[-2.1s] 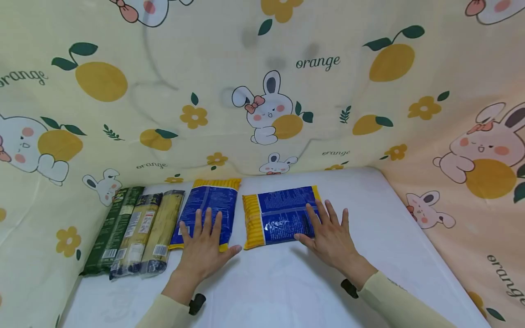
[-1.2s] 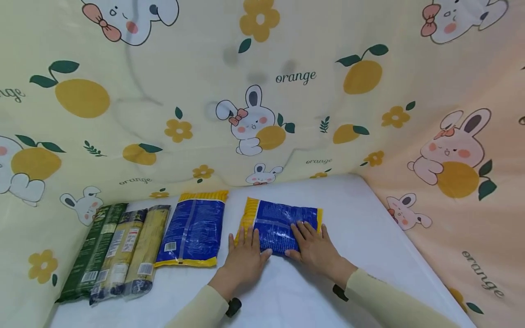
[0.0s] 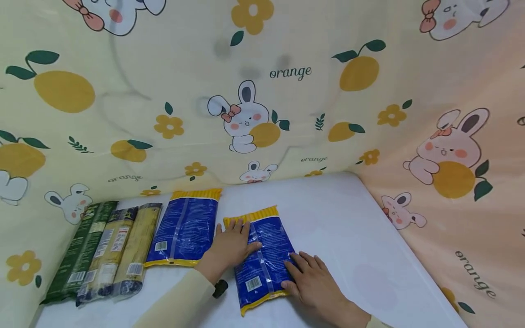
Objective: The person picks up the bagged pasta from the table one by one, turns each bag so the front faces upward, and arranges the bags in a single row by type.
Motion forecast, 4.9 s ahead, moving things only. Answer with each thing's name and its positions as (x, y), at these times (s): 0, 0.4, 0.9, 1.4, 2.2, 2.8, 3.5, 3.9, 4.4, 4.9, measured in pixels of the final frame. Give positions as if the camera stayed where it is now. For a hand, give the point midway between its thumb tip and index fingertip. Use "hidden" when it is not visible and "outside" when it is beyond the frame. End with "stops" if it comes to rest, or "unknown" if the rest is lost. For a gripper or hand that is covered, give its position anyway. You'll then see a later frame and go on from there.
blue and yellow orecchiette bag: (262, 257) (263, 257) (264, 257) (262, 258) (278, 234) (280, 231) (273, 234) (262, 242) (256, 255) (255, 255)
left hand: (259, 232) (277, 207) (279, 212) (279, 211) (264, 184) (263, 186) (254, 198) (242, 206) (225, 222) (230, 225)
right hand: (288, 273) (308, 278) (309, 281) (306, 281) (318, 247) (309, 249) (287, 263) (269, 277) (285, 270) (295, 270)

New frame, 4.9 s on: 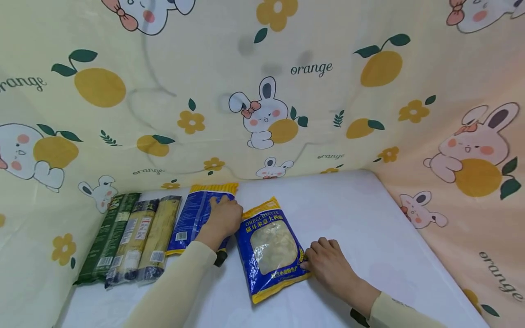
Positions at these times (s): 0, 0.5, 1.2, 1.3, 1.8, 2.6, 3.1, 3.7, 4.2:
blue and yellow orecchiette bag: (271, 248) (273, 241) (290, 234) (290, 235) (288, 233) (301, 225) (345, 211) (363, 208) (371, 204)
blue and yellow orecchiette bag: (203, 218) (203, 218) (203, 218) (203, 218) (203, 218) (208, 219) (208, 220) (213, 222) (228, 230)
left hand: (246, 219) (248, 210) (296, 238) (293, 245) (292, 246) (209, 213) (210, 214) (215, 217) (230, 226)
right hand: (311, 263) (311, 250) (332, 250) (331, 250) (313, 237) (295, 231) (344, 215) (355, 211) (362, 207)

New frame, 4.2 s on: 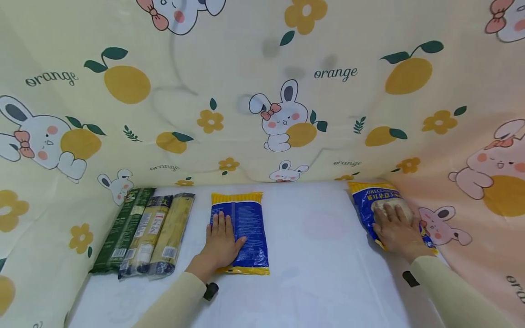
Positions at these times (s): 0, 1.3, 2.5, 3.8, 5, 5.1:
blue and yellow orecchiette bag: (240, 231) (267, 256) (268, 258) (275, 254) (286, 238) (286, 238)
left hand: (242, 227) (268, 253) (292, 213) (282, 203) (277, 198) (276, 199)
right hand: (378, 217) (287, 269) (297, 278) (320, 281) (312, 257) (311, 257)

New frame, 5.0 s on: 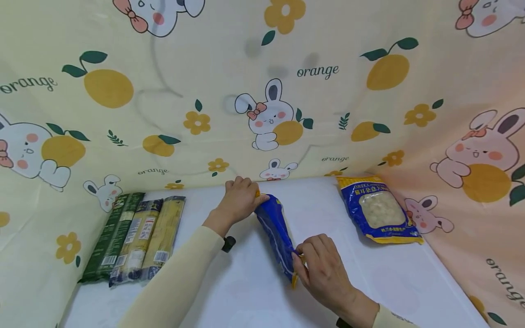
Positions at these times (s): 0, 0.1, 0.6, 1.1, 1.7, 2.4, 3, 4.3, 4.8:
blue and yellow orecchiette bag: (276, 235) (276, 235) (266, 235) (255, 244) (246, 253) (245, 255) (272, 237) (293, 225) (312, 219)
left hand: (267, 196) (266, 197) (252, 200) (232, 214) (226, 222) (250, 261) (279, 246) (291, 243) (310, 236)
right hand: (302, 252) (300, 252) (276, 263) (247, 282) (257, 263) (260, 253) (291, 237) (294, 232) unknown

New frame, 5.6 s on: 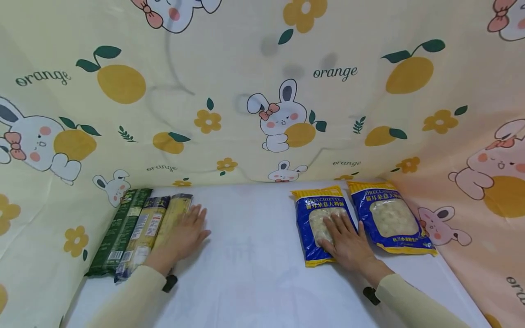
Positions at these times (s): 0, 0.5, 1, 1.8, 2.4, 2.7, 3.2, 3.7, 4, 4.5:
clear La Sicilia spaghetti pack: (171, 234) (171, 234) (188, 233) (263, 248) (260, 254) (260, 254) (261, 256) (261, 255) (261, 255) (262, 235)
left hand: (213, 220) (178, 226) (201, 222) (276, 236) (267, 243) (259, 234) (269, 207) (271, 212) (269, 210) (267, 189)
right hand: (327, 228) (327, 228) (326, 228) (327, 228) (326, 227) (318, 237) (276, 286) (276, 290) (276, 290) (279, 273)

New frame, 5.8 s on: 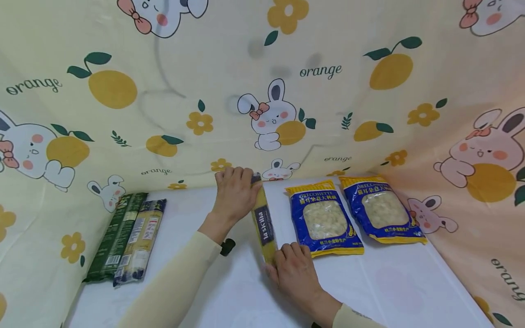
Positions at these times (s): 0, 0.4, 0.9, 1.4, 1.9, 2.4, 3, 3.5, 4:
clear La Sicilia spaghetti pack: (263, 223) (261, 228) (258, 234) (261, 238) (261, 243) (265, 240) (274, 228) stops
left hand: (260, 180) (258, 183) (253, 187) (257, 193) (260, 230) (266, 240) (270, 228) (199, 222) (147, 229)
right hand: (277, 263) (277, 258) (275, 263) (278, 263) (268, 256) (268, 253) (277, 240) (277, 240) unknown

